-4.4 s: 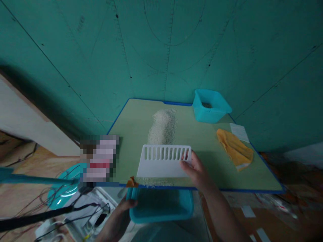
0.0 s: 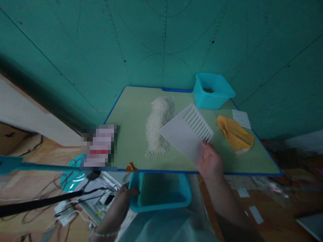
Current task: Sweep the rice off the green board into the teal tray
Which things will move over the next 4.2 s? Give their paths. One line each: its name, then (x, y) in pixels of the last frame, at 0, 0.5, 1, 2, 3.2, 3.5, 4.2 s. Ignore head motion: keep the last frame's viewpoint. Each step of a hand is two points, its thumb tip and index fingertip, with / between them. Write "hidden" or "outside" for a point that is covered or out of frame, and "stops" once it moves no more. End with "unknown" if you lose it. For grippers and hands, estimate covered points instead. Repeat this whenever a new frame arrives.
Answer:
white slotted plastic scraper: (187, 133) (168, 127) (163, 135) (163, 146) (174, 140) (168, 143) (163, 151)
pile of white rice: (158, 124) (158, 124) (162, 110) (161, 116) stops
left hand: (142, 191)/(146, 182) (141, 198)/(144, 188) (139, 196)/(142, 188) (141, 194)/(144, 185) (142, 193)/(145, 184) stops
right hand: (202, 142)/(203, 138) (184, 126)/(185, 125) (177, 132)/(179, 132) (178, 141)/(180, 141) (188, 139)/(189, 138) (183, 141)/(184, 141) (179, 147)/(180, 147)

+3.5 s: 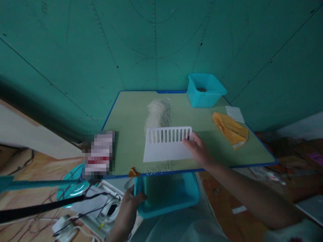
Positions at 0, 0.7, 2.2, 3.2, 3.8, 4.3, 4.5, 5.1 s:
white slotted plastic scraper: (168, 144) (164, 152) (165, 153) (165, 152) (179, 130) (166, 133) (168, 124) (159, 136)
left hand: (147, 197)/(149, 187) (146, 195)/(148, 185) (147, 195)/(149, 185) (146, 195)/(149, 184) (146, 195)/(148, 184) (144, 194)/(145, 183) (143, 193)/(144, 181) (143, 194)/(144, 180)
right hand: (182, 140)/(183, 140) (179, 147)/(179, 147) (179, 149)/(180, 149) (180, 148)/(180, 147) (194, 133)/(193, 128) (179, 131)/(180, 130) (181, 124)/(183, 122) (173, 134)/(174, 132)

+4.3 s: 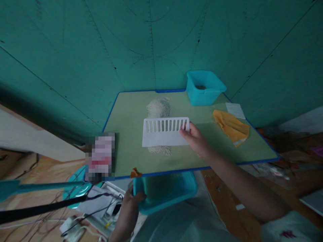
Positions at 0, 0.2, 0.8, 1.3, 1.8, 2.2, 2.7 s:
white slotted plastic scraper: (166, 132) (167, 124) (159, 136) (165, 142) (204, 131) (208, 143) (203, 159)
teal plastic tray: (165, 191) (163, 191) (164, 191) (168, 191) (172, 189) stops
pile of white rice: (158, 112) (158, 112) (158, 118) (158, 120) (158, 126) stops
left hand: (147, 194)/(147, 183) (146, 193)/(146, 181) (146, 194)/(147, 180) (148, 193)/(151, 183) (152, 193)/(155, 183) (154, 192)/(157, 182) (156, 190)/(157, 181)
right hand: (179, 130)/(181, 129) (181, 123)/(182, 121) (173, 134)/(175, 132) (179, 139)/(179, 136) (216, 129)/(216, 122) (220, 143)/(219, 135) (220, 158)/(214, 150)

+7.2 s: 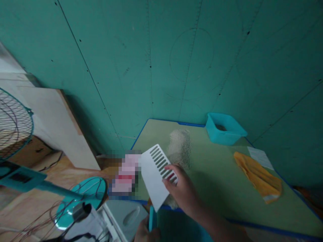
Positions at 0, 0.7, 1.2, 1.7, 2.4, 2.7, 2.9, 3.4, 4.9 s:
white slotted plastic scraper: (157, 175) (151, 167) (155, 168) (185, 175) (196, 148) (183, 146) (177, 149) (178, 162) (187, 206)
teal plastic tray: (180, 227) (179, 232) (178, 231) (180, 233) (182, 234) (181, 236) (180, 236) (182, 236) (183, 238)
pile of white rice: (179, 148) (179, 148) (179, 148) (179, 148) (179, 148) (184, 165) (184, 165) (186, 146) (185, 149)
right hand: (166, 180)/(164, 170) (156, 183)/(154, 165) (160, 186)/(157, 168) (195, 196)/(190, 176) (214, 151)/(208, 143) (200, 141)/(190, 136) (192, 141)/(181, 139) (194, 151)/(183, 149) (212, 208)/(201, 209)

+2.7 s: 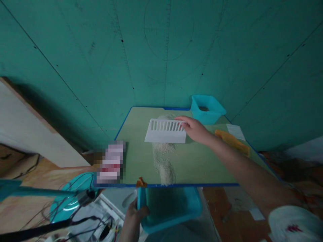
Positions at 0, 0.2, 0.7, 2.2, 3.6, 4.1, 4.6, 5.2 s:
white slotted plastic scraper: (167, 131) (161, 135) (162, 146) (170, 183) (202, 186) (207, 151) (191, 165) (189, 149)
pile of white rice: (164, 147) (164, 148) (166, 129) (166, 133) stops
right hand: (182, 124)/(173, 120) (174, 125)/(164, 124) (177, 134)/(166, 133) (192, 180)/(183, 183) (216, 182)/(212, 182) (217, 148)/(216, 148) (202, 158)/(201, 160) (199, 145)/(199, 146)

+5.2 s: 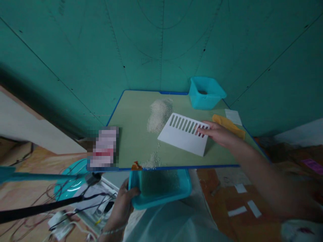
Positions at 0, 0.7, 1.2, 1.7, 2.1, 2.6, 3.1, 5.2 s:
white slotted plastic scraper: (184, 134) (164, 143) (168, 148) (165, 144) (166, 146) (165, 147) (171, 140) (155, 106)
left hand: (141, 192)/(142, 180) (134, 194)/(136, 183) (136, 192)/(138, 182) (137, 193)/(139, 181) (135, 195)/(137, 184) (135, 196)/(135, 186) (139, 194)/(140, 182) unknown
right hand: (195, 130)/(195, 131) (170, 136)/(171, 135) (176, 141)/(176, 139) (173, 139)/(174, 137) (174, 141)/(175, 138) (175, 141)/(176, 139) (182, 134)/(182, 132) (162, 104)/(161, 103)

